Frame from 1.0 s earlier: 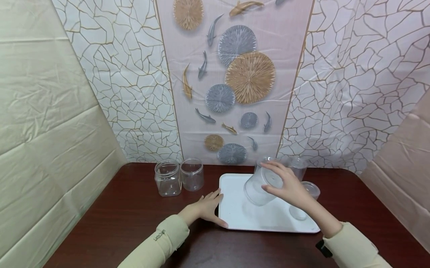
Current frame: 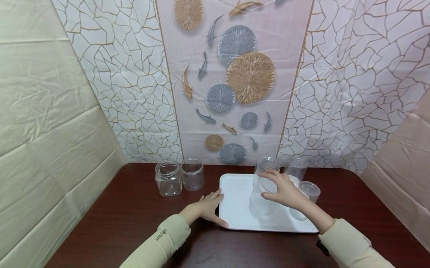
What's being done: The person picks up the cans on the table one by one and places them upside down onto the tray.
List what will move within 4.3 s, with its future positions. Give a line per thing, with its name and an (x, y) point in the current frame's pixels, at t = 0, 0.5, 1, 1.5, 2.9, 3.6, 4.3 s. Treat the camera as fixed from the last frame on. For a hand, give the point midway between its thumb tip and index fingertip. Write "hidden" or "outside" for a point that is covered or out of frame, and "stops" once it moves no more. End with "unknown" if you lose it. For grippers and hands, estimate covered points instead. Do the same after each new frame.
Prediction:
wide round clear plastic jar: (265, 194) (269, 197) (270, 200) stops
right hand: (263, 183) (265, 186) (265, 189) (265, 191) (264, 193) (258, 189) (259, 186)

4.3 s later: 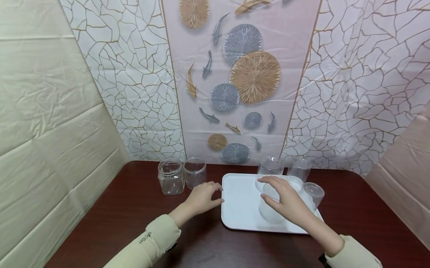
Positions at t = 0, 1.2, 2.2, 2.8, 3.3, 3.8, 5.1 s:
square clear jar with label: (171, 177) (171, 177) (172, 178) (171, 178) (165, 179) (163, 180) (170, 183)
left hand: (227, 194) (196, 160) (184, 161) (182, 163) (177, 164) (171, 164) (171, 171)

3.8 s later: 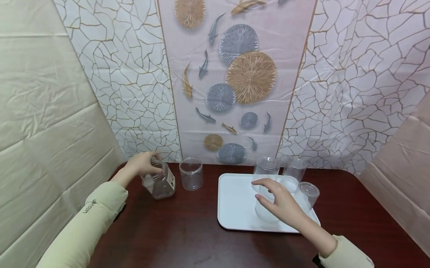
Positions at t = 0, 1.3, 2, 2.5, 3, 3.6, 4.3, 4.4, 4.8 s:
square clear jar with label: (159, 180) (166, 184) (182, 180) (192, 173) (210, 169) (232, 169) (243, 174) stops
left hand: (167, 165) (167, 171) (176, 170) (181, 163) (196, 160) (214, 159) (225, 164) stops
right hand: (257, 188) (262, 184) (266, 181) (267, 175) (268, 169) (268, 164) stops

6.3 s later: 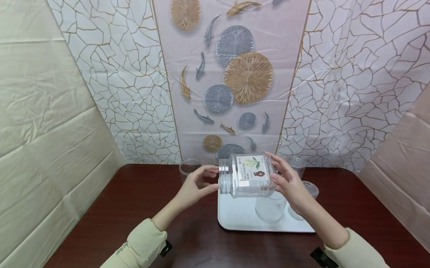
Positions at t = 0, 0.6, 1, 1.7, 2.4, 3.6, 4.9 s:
square clear jar with label: (247, 176) (248, 174) (246, 172) (242, 167) (240, 165) (234, 163) (235, 175)
left hand: (224, 176) (225, 193) (227, 205) (226, 207) stops
right hand: (270, 161) (271, 160) (269, 157) (260, 153) (250, 151) (230, 151) (230, 163)

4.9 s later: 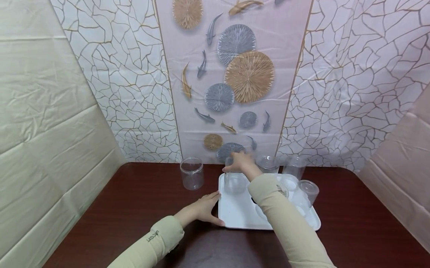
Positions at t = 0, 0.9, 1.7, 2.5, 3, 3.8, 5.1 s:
left hand: (226, 207) (227, 206) (226, 207) (225, 206) (223, 201) (216, 175) (208, 158)
right hand: (231, 162) (230, 161) (226, 158) (228, 156) (232, 158) (243, 166) (262, 190)

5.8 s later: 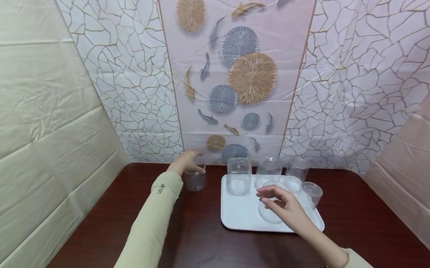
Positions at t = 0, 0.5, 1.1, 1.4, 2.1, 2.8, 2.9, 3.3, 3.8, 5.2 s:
small round clear plastic jar: (195, 175) (196, 175) (196, 180) (194, 180) (199, 177) (201, 181) (200, 180) (201, 178) (213, 177) (236, 182)
left hand: (209, 163) (207, 165) (207, 170) (207, 170) (206, 170) (205, 175) (204, 175) (200, 173) (206, 172) (221, 177)
right hand: (264, 194) (261, 198) (260, 199) (260, 196) (261, 194) (264, 190) (265, 189) (266, 184) (268, 180) (263, 175)

